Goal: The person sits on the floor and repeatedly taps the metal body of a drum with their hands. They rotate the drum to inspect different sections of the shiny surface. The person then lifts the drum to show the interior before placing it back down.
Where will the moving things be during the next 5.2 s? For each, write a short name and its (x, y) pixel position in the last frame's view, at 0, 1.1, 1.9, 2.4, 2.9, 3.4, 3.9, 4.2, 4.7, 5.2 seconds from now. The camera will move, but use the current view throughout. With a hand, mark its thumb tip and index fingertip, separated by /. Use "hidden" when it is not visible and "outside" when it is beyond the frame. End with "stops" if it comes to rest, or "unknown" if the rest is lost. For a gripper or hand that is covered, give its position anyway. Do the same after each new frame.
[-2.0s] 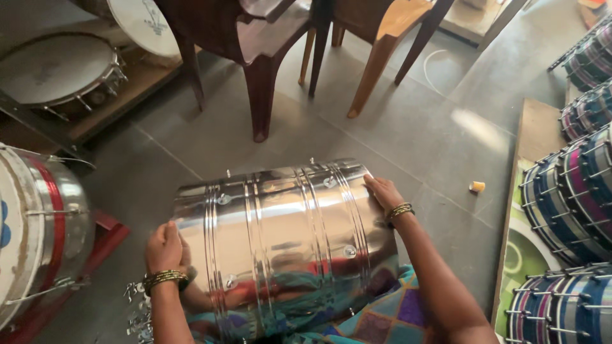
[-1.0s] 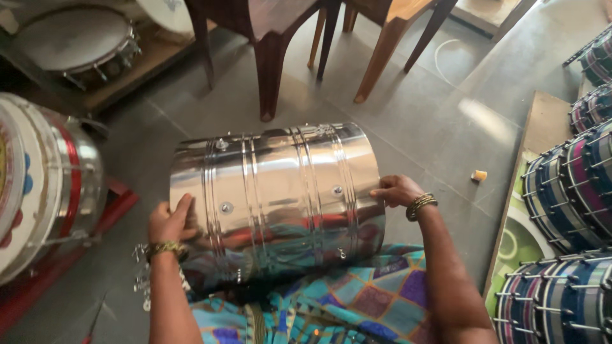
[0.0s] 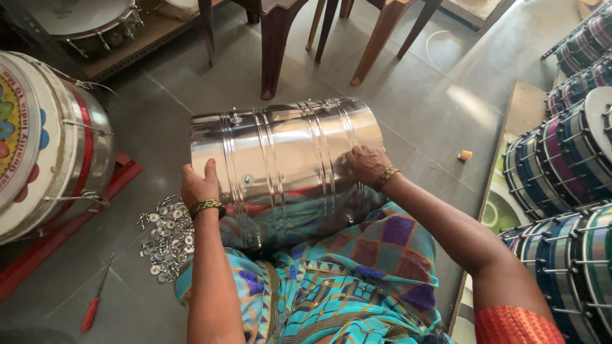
shiny steel drum shell: (287, 175) (287, 173) (286, 174) (292, 170) (295, 175) (287, 150) (290, 174) (292, 172) stops
left hand: (212, 159)/(193, 165) (213, 162)/(194, 169) (212, 162)/(194, 168) (206, 155)/(192, 159) (202, 147)/(200, 157) (189, 147)/(200, 162) (214, 161)/(196, 177) (216, 163)/(199, 174) (219, 161)/(204, 174) (218, 161)/(205, 175)
right hand: (348, 167)/(351, 161) (351, 164)/(352, 162) (347, 155)/(352, 159) (390, 128)/(391, 131) (375, 120)/(376, 128) (370, 132)/(378, 137) (377, 163)/(384, 161) (348, 149)/(359, 125) (351, 150)/(353, 146) (353, 146)/(356, 153)

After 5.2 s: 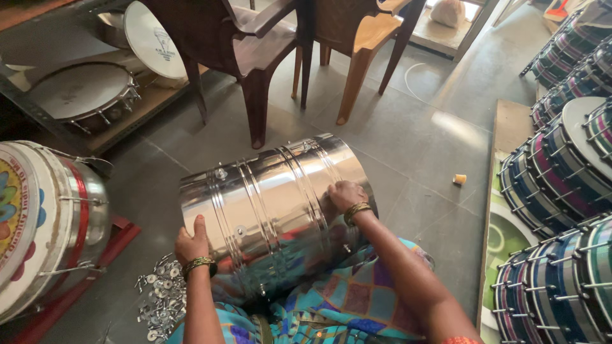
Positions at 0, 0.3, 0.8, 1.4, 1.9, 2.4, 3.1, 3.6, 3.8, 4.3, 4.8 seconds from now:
shiny steel drum shell: (276, 215) (275, 215) (274, 217) (272, 219) (274, 215) (277, 214) (267, 202) (265, 219) stops
left hand: (202, 216)/(191, 230) (202, 214)/(189, 227) (203, 215)/(190, 228) (202, 215)/(191, 228) (200, 212)/(188, 223) (189, 207)/(184, 208) (171, 206)/(181, 216) (183, 226)/(184, 238) (183, 221)/(176, 232) stops
right hand: (331, 185)/(337, 191) (329, 190)/(336, 180) (328, 189)/(333, 191) (330, 188)/(337, 193) (332, 181)/(342, 186) (354, 160)/(360, 156) (348, 152)/(353, 162) (349, 194)/(358, 202) (351, 195)/(362, 197) (327, 201)/(322, 196) (327, 201)/(326, 195)

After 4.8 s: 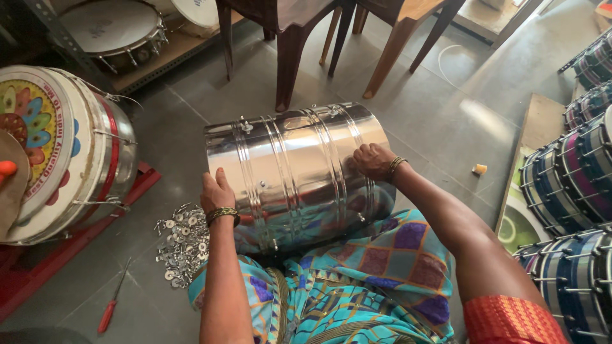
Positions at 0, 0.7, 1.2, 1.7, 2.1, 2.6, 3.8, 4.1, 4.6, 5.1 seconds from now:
left hand: (221, 169)/(215, 179) (222, 169)/(216, 179) (222, 170)/(216, 179) (220, 168)/(209, 166) (206, 156)/(203, 156) (212, 150)/(217, 159) (229, 170)/(219, 188) stops
right hand: (359, 167)/(358, 161) (360, 163)/(361, 161) (355, 160)/(357, 167) (380, 142)/(386, 143) (385, 136)/(387, 136) (382, 126)/(385, 137) (362, 164)/(361, 162) stops

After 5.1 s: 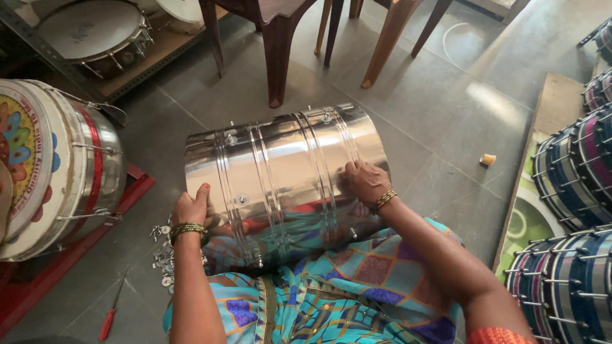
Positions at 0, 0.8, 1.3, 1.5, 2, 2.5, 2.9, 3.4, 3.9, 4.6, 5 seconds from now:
shiny steel drum shell: (285, 186) (285, 190) (283, 188) (282, 189) (283, 189) (288, 194) (280, 172) (282, 177) (284, 190) stops
left hand: (208, 185)/(197, 204) (210, 186)/(195, 202) (209, 186)/(196, 204) (209, 186)/(196, 203) (208, 181)/(194, 193) (191, 162)/(194, 180) (193, 159)/(192, 179) (203, 173)/(193, 191) (208, 186)/(199, 202) stops
right hand: (346, 175)/(350, 172) (353, 182)/(352, 174) (345, 174)/(350, 173) (344, 173)/(348, 176) (347, 158)/(359, 171) (369, 125)/(370, 133) (372, 122)/(374, 130) (372, 158)/(383, 160) (344, 183)/(347, 175) (339, 171)/(350, 168) (341, 178)/(346, 172)

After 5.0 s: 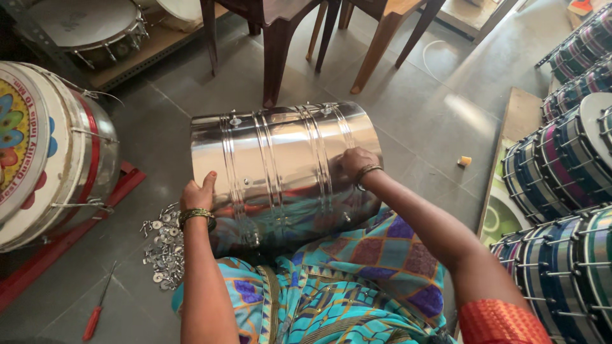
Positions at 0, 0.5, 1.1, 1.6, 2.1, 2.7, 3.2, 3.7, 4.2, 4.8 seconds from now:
shiny steel drum shell: (285, 178) (282, 176) (282, 176) (285, 175) (284, 173) (286, 174) (295, 168) (292, 176) (291, 174) (287, 165)
left hand: (215, 173)/(203, 189) (214, 173)/(203, 189) (214, 172)/(201, 190) (216, 173)/(204, 192) (217, 173)/(205, 194) (216, 174)/(206, 190) (217, 169)/(200, 175) (200, 155)/(190, 161) (199, 144)/(200, 158) (200, 158)/(204, 178)
right hand: (342, 167)/(346, 162) (340, 155)/(348, 162) (342, 155)/(347, 163) (351, 161)/(351, 157) (346, 163)/(348, 159) (344, 154)/(349, 160) (354, 145)/(364, 156) (378, 130)/(381, 128) (372, 122)/(373, 133) (375, 147)/(376, 146)

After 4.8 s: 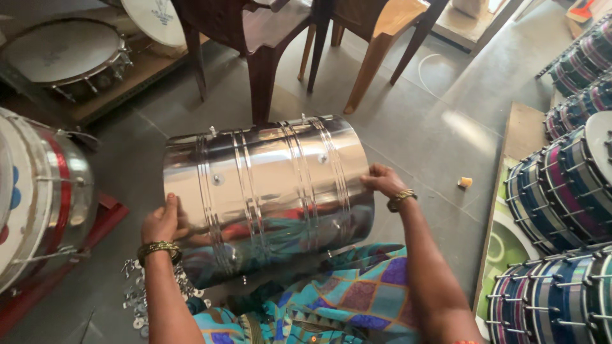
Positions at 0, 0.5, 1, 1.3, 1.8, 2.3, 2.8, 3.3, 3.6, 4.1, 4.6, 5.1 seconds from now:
shiny steel drum shell: (268, 199) (269, 213) (265, 217) (263, 217) (265, 218) (262, 216) (264, 216) (265, 215) (265, 215) (264, 214) (265, 218) (272, 219)
left hand: (173, 195)/(179, 215) (188, 213)/(183, 231) (189, 215)/(173, 227) (187, 216)/(173, 229) (188, 216)/(174, 230) (187, 216)/(173, 230) (189, 215)/(175, 229) (188, 215)/(176, 229) (189, 214)/(175, 229) (189, 214)/(174, 228) (181, 206)/(156, 206) (169, 186)/(169, 197)
right hand: (362, 177)/(364, 175) (367, 212)/(378, 216) (339, 214)/(338, 202) (335, 209)/(331, 201) (331, 207)/(334, 202) (323, 194)/(339, 201) (342, 197)/(346, 196) (335, 204)/(332, 198) (334, 205)/(336, 199) (327, 194)/(333, 202) (357, 174)/(363, 171) (359, 154)/(361, 166)

